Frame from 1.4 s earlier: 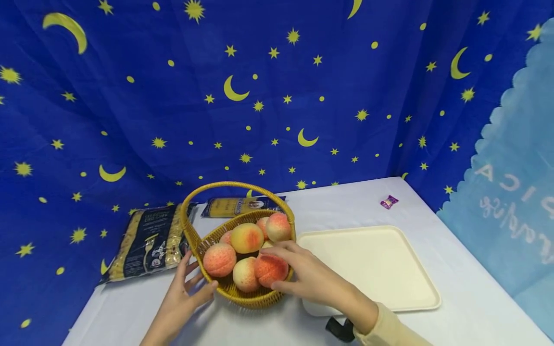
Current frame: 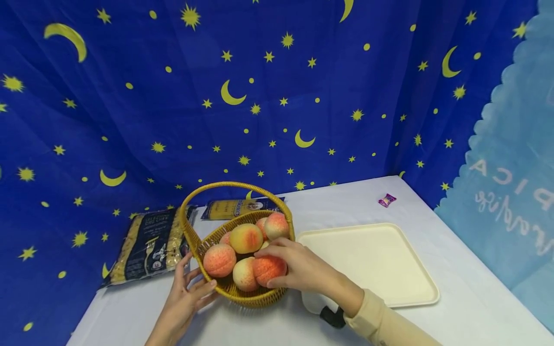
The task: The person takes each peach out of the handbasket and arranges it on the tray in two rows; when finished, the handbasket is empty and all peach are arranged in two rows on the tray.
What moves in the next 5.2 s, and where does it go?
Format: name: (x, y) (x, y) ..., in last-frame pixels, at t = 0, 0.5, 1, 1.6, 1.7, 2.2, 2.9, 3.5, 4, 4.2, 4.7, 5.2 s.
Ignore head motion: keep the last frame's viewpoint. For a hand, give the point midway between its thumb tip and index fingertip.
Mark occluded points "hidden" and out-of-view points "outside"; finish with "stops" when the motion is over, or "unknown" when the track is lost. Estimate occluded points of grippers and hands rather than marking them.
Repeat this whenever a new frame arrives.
red-orange peach: (270, 270) (277, 263) (308, 249) (329, 229) (328, 230) (323, 234) (315, 237) stops
right hand: (258, 271) (268, 265) (301, 249) (321, 229) (321, 231) (316, 234) (308, 238) (306, 236) (306, 232) (304, 222) (283, 209) (276, 219)

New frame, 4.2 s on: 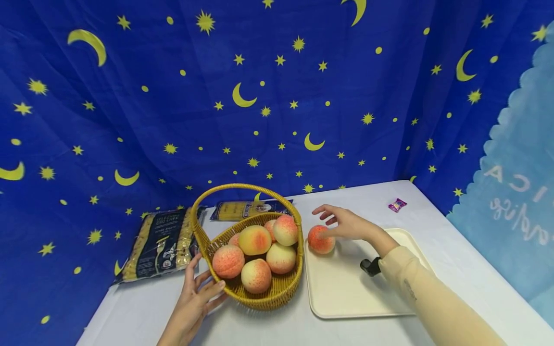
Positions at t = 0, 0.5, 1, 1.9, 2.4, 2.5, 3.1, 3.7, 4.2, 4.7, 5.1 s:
pale yellow and pink peach: (287, 230) (287, 230) (287, 230) (286, 227) (293, 214) (296, 212) (328, 206) (351, 222) (354, 232) (351, 235) (348, 236)
right hand: (313, 225) (292, 211) (284, 221) (283, 222) (290, 208) (292, 206) (327, 201) (350, 217) (354, 228) (351, 231) (348, 232)

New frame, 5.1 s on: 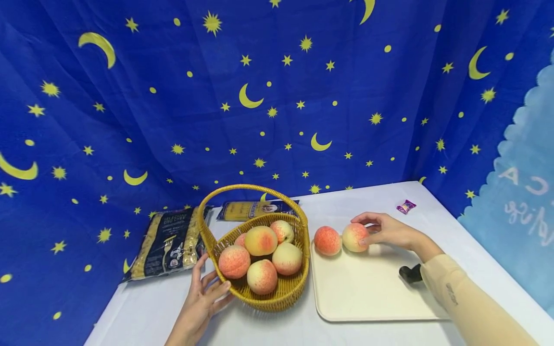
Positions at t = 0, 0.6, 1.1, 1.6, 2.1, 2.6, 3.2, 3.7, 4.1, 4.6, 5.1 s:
right hand: (355, 234) (354, 235) (355, 237) (354, 237) (357, 229) (347, 225) (317, 249) (284, 253) (261, 240) (250, 222) (246, 221)

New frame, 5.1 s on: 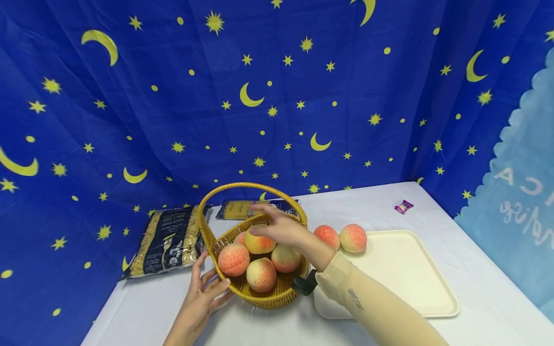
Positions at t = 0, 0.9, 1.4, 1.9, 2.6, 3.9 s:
right hand: (246, 219) (250, 235) (250, 237) (250, 238) (250, 239) (241, 238)

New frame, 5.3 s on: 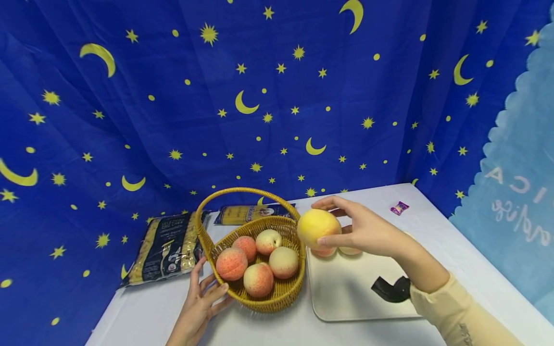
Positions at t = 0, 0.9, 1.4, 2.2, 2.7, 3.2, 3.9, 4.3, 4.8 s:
yellow peach with red blush: (319, 230) (379, 218) (386, 226) (383, 236) (379, 237) stops
right hand: (313, 226) (372, 213) (381, 220) (377, 232) (372, 234) (372, 234) (372, 234) (373, 234) (373, 226)

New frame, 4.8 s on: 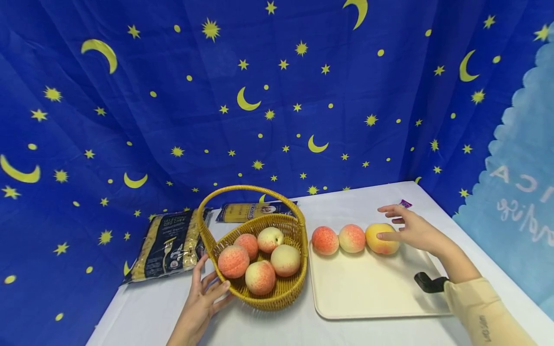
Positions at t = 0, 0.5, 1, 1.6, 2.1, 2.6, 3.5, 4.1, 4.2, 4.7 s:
right hand: (376, 224) (358, 212) (324, 221) (279, 237) (249, 252) (233, 253) (227, 256) (224, 261) stops

